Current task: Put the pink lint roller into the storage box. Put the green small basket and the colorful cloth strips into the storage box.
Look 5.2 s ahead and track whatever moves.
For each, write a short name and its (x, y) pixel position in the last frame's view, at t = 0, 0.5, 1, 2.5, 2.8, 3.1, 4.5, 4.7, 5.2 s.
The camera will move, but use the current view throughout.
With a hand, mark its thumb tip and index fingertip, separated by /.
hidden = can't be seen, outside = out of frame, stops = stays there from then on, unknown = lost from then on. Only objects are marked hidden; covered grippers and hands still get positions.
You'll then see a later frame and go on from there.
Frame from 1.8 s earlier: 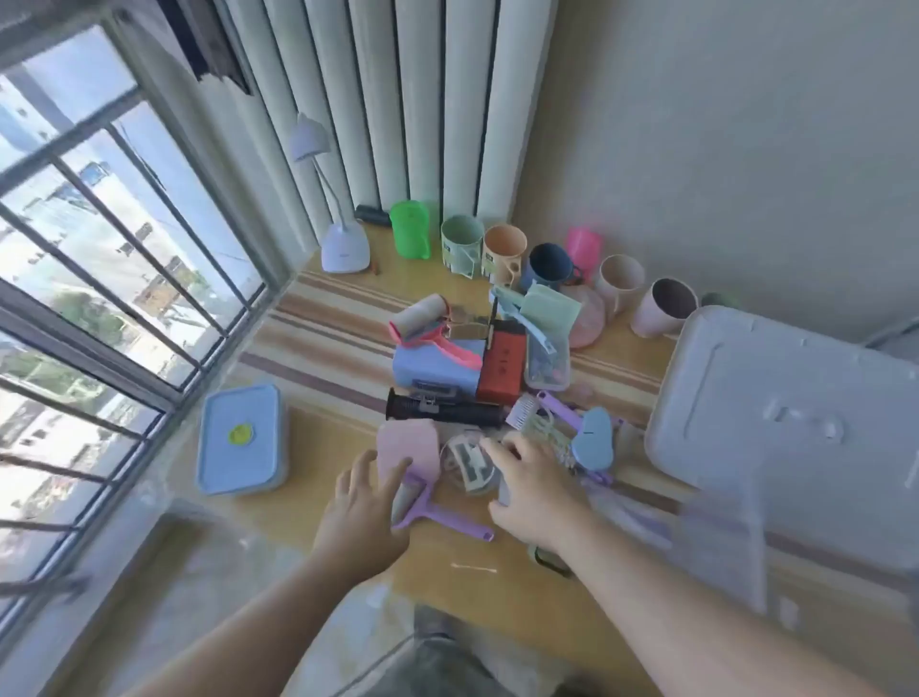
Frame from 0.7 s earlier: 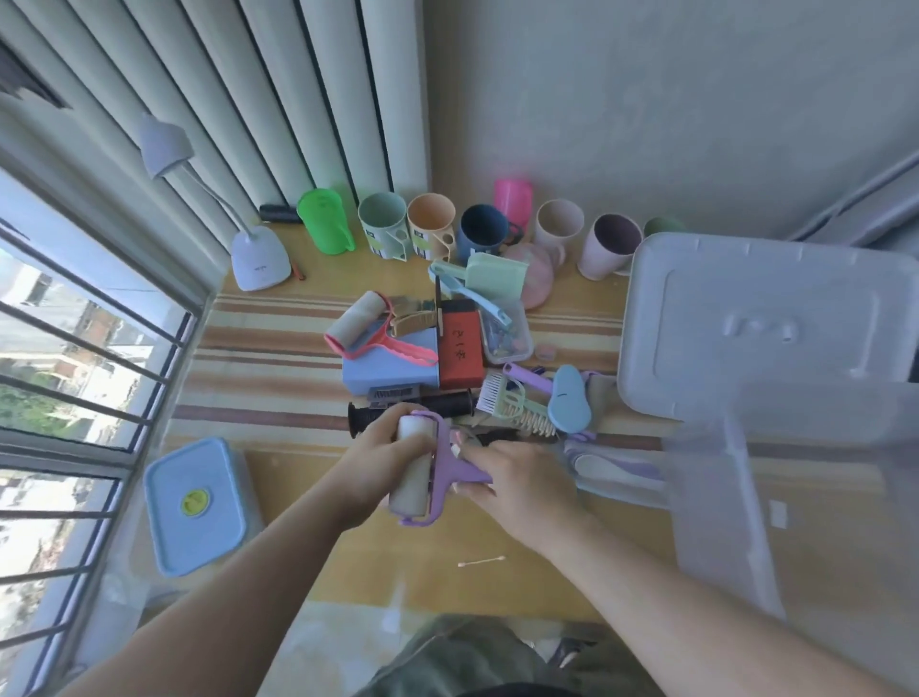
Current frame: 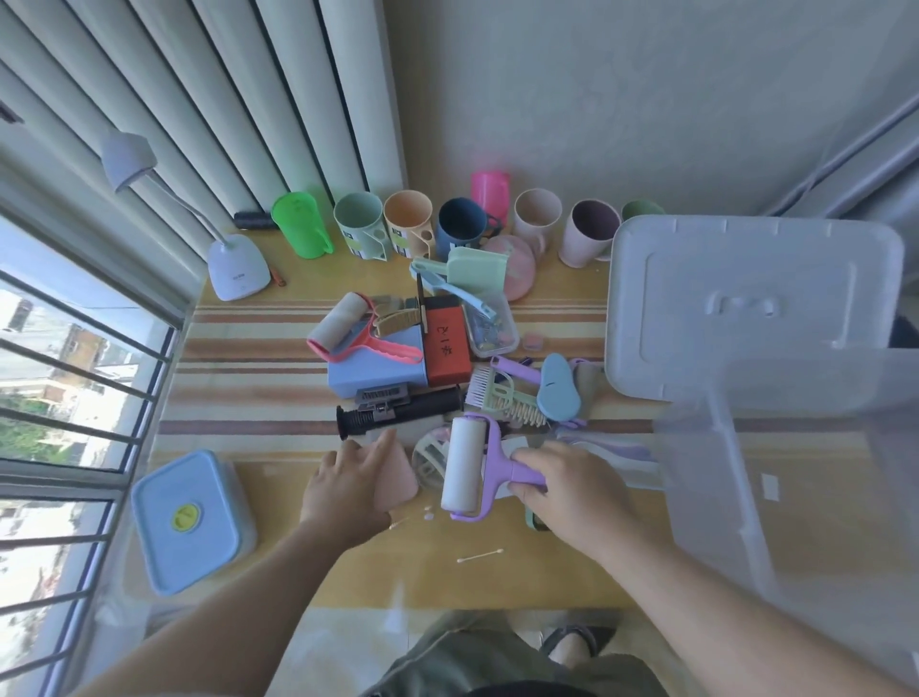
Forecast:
purple lint roller with white roll: (485, 469) (734, 395) (775, 471) (730, 452) stops
pink square case: (393, 476) (592, 371) (844, 414) (772, 536) (748, 540) (757, 540) (749, 533) stops
small green mesh basket: (536, 519) (536, 519) (536, 519) (536, 519) (536, 519) (536, 519) (526, 492) (513, 471) (533, 509)
clear zip bag of colorful strips: (626, 460) (626, 460) (626, 460) (626, 460) (626, 460) (626, 460) (572, 472) stops
left hand: (386, 519)/(388, 424) (598, 424)/(584, 294) (842, 459)/(845, 355) (820, 458)/(826, 431) (782, 475)/(784, 457) (786, 540)/(773, 509) (524, 485)/(520, 455) (520, 487)/(511, 479) (532, 565)/(525, 497)
right hand: (514, 482)/(521, 479) (758, 428)/(775, 407) (807, 474)/(793, 461) (821, 566)/(769, 489) (796, 588)/(739, 485) (798, 564)/(755, 484) (597, 484)/(587, 460) (615, 466)/(605, 449) (615, 518)/(595, 440)

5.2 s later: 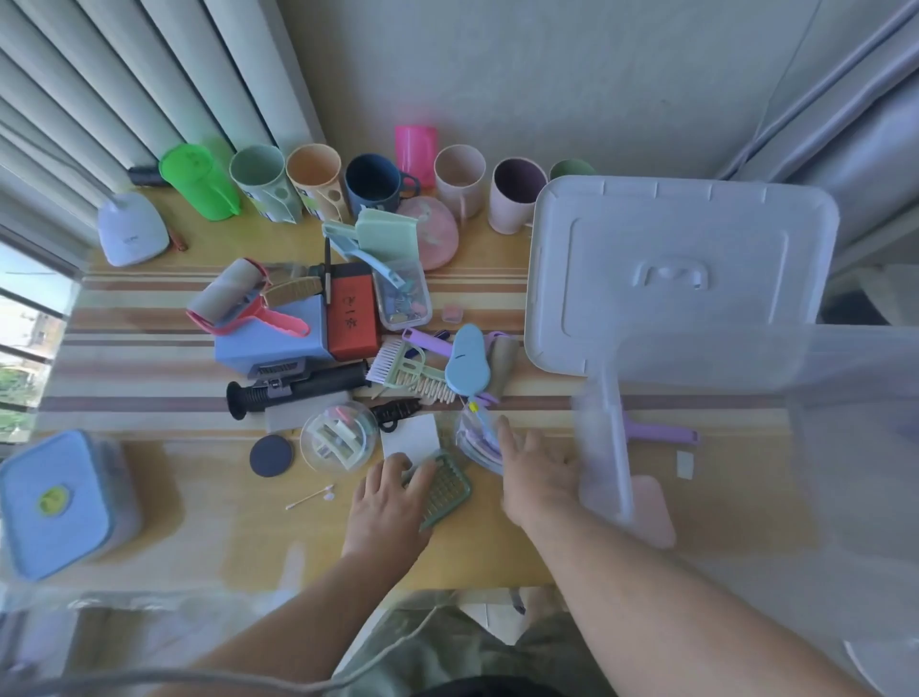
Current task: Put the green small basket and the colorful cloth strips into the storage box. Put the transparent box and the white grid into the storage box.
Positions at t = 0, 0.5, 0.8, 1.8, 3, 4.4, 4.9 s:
small green mesh basket: (441, 487) (442, 474) (523, 373) (707, 462) hidden (772, 433) (772, 433)
clear zip bag of colorful strips: (482, 443) (462, 405) (658, 373) (711, 532) stops
round transparent box: (339, 437) (339, 437) (339, 437) (339, 437) (339, 437) (332, 427) (638, 377)
white grid holder: (411, 438) (411, 438) (411, 438) (411, 438) (411, 438) (433, 438) (794, 375)
left hand: (428, 546)/(426, 476) (426, 523)/(419, 443) (520, 432)/(499, 329) (730, 503)/(731, 423) (680, 456)/(694, 437) (337, 475)/(349, 387) (644, 433)/(594, 325)
right hand: (521, 497)/(508, 417) (492, 460)/(487, 424) (676, 423)/(662, 355) (757, 511)/(740, 421) (749, 441)/(753, 403) (441, 475)/(422, 385) (756, 407)/(860, 272)

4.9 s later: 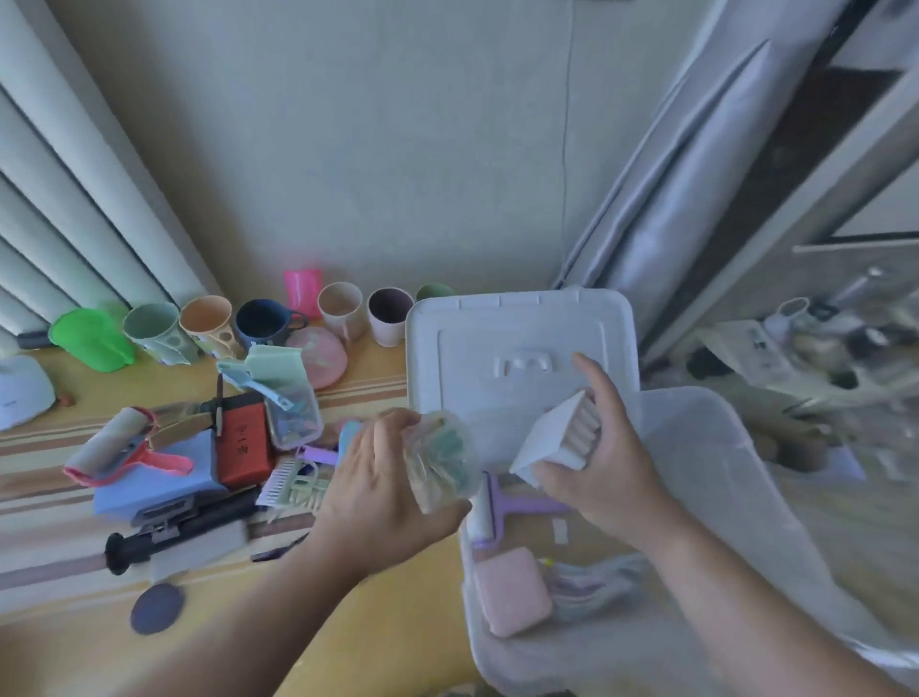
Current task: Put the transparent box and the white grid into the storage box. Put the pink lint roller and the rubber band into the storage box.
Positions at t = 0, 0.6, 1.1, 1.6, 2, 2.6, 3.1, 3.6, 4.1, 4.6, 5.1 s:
round transparent box: (441, 461) (589, 515) (594, 506) (625, 506) (630, 521) (670, 548) (678, 559) stops
white grid holder: (559, 438) (568, 518) (589, 488) (595, 481) stops
pink lint roller: (124, 451) (124, 451) (124, 451) (124, 451) (124, 451) (124, 451) (124, 451) (124, 451) (124, 451) (103, 462) (255, 429)
left hand: (461, 505)/(413, 425) (590, 560)/(571, 466) (598, 555)/(567, 488) (625, 559)/(594, 478) (627, 556)/(605, 490) (589, 572)/(607, 555) (591, 551)/(596, 519) (340, 514)/(340, 470) (113, 499)/(94, 452) (38, 572)/(60, 549) (184, 442)/(193, 414)
right hand: (532, 468)/(573, 361) (602, 524)/(569, 489) (599, 504)/(578, 461) (617, 499)/(604, 472) (631, 558)/(595, 469) (690, 596)/(648, 530) (627, 545)/(606, 484) (425, 462)/(404, 433) (177, 477)/(189, 447) (141, 470)/(164, 472) (283, 455)/(296, 453)

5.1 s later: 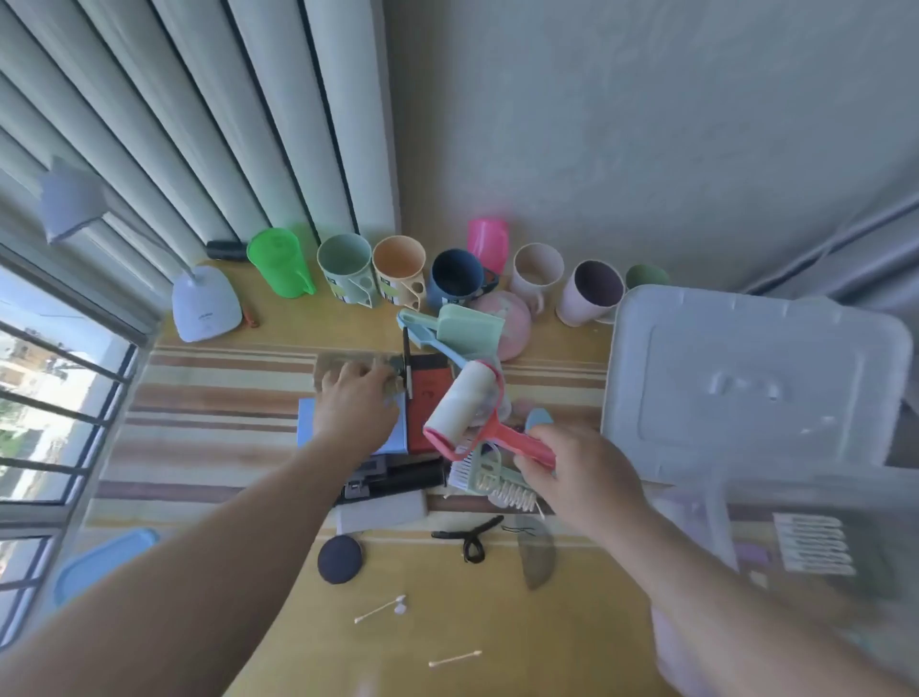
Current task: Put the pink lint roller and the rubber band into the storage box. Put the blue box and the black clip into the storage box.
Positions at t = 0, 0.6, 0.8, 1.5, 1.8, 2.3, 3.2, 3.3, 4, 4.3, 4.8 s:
pink lint roller: (478, 415) (814, 519) (851, 628) (720, 571) (737, 558) (724, 565) stops
tan hair clip: (388, 379) (655, 478) (817, 546) (796, 564) (807, 581) (825, 606) (736, 594) (737, 590) (746, 604) stops
black hair claw clip: (470, 539) (470, 539) (470, 539) (470, 539) (470, 539) (470, 539) (470, 539) (470, 539) (470, 539) (461, 542) (476, 510)
left hand: (384, 403)/(390, 372) (650, 502)/(661, 460) (804, 566)/(840, 534) (801, 588)/(823, 557) (809, 594)/(815, 535) (854, 650)/(879, 578) (793, 696)/(758, 692) (793, 695)/outside (436, 530)/(441, 492) (346, 472)/(344, 402) (341, 474)/(342, 402)
right hand: (518, 457)/(527, 457) (891, 573)/(902, 566) outside (771, 595)/(758, 578) (757, 580)/(742, 552) (829, 628)/(819, 614) (774, 625)/(759, 607) (776, 608)/(759, 592) (549, 566)/(527, 530) (491, 560)/(473, 545) (488, 525)/(478, 504)

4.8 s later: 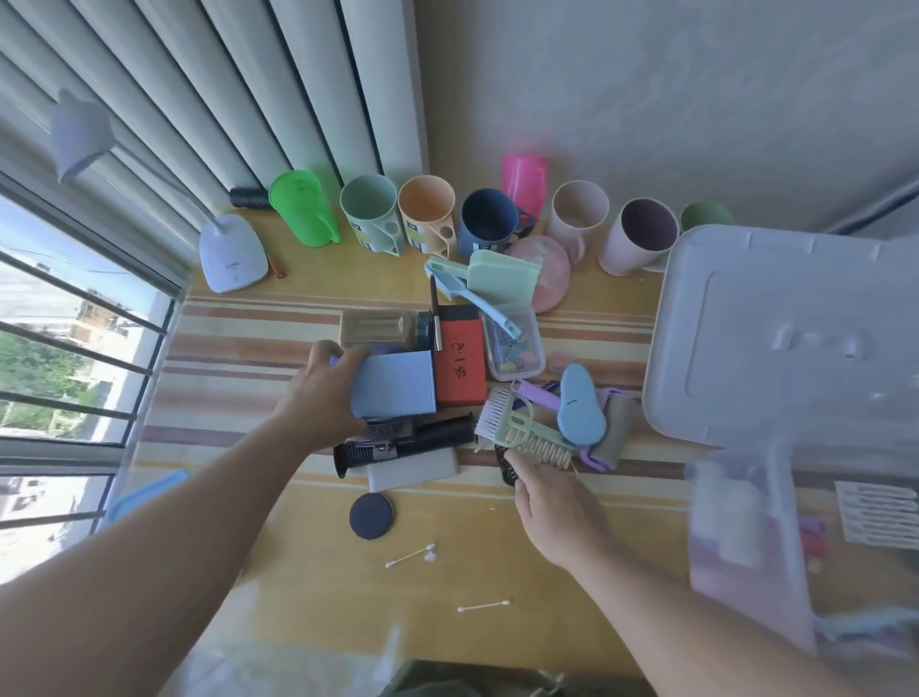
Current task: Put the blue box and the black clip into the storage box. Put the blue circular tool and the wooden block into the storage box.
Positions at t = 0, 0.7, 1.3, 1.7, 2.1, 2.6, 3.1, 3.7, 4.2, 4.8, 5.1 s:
blue rectangular box: (385, 384) (538, 364) outside outside outside outside outside stops
black hair claw clip: (507, 466) (664, 492) (838, 587) (833, 598) stops
blue rounded tool with circular dials: (580, 404) (580, 404) (580, 404) (580, 404) (580, 404) (580, 404) (580, 404) (574, 403) (583, 405) (564, 500) (606, 562)
left hand: (369, 426)/(369, 353) (521, 440)/(508, 329) outside outside outside (895, 617)/(909, 585) (914, 589)/outside (491, 490)/(490, 448) (474, 461)/(482, 423) (559, 533)/(561, 472) (531, 550)/(552, 514)
right hand: (519, 481)/(510, 460) (699, 504)/(678, 489) (900, 608)/(863, 590) outside outside outside outside (599, 434)/(588, 378) (588, 438)/(576, 405) (581, 549)/(580, 474) (615, 609)/(638, 540)

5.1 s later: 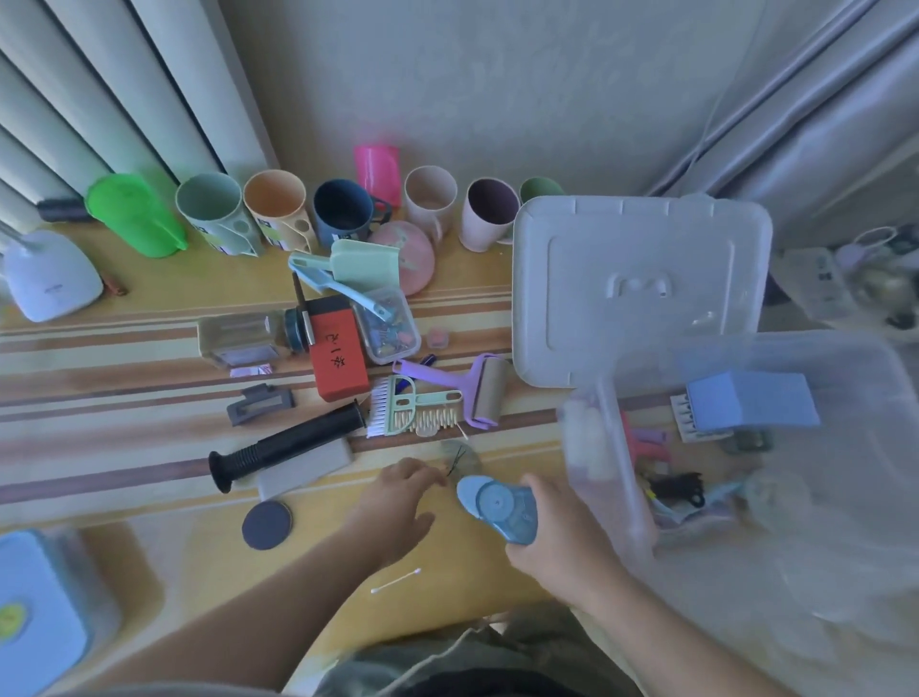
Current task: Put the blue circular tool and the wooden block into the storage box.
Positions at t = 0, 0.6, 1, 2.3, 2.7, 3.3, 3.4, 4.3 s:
blue rounded tool with circular dials: (498, 507) (500, 506) (505, 515) (589, 378) (619, 420) (596, 415) stops
clear plastic protractor: (459, 460) (461, 508) (463, 516) (529, 367) (731, 399) (665, 410) (663, 415) (770, 492)
left hand: (429, 514)/(444, 477) (439, 492)/(435, 472) (443, 486)/(434, 484) (513, 376)/(521, 375) (711, 429)/(712, 422) (644, 427)/(654, 427) (646, 430)/(656, 426) (761, 502)/(757, 486)
right hand: (505, 543)/(517, 479) (508, 547)/(528, 484) (518, 554)/(536, 489) (642, 443)/(671, 377) (700, 445)/(688, 405) (698, 439)/(683, 381) (722, 457)/(708, 408) (808, 510)/(786, 471)

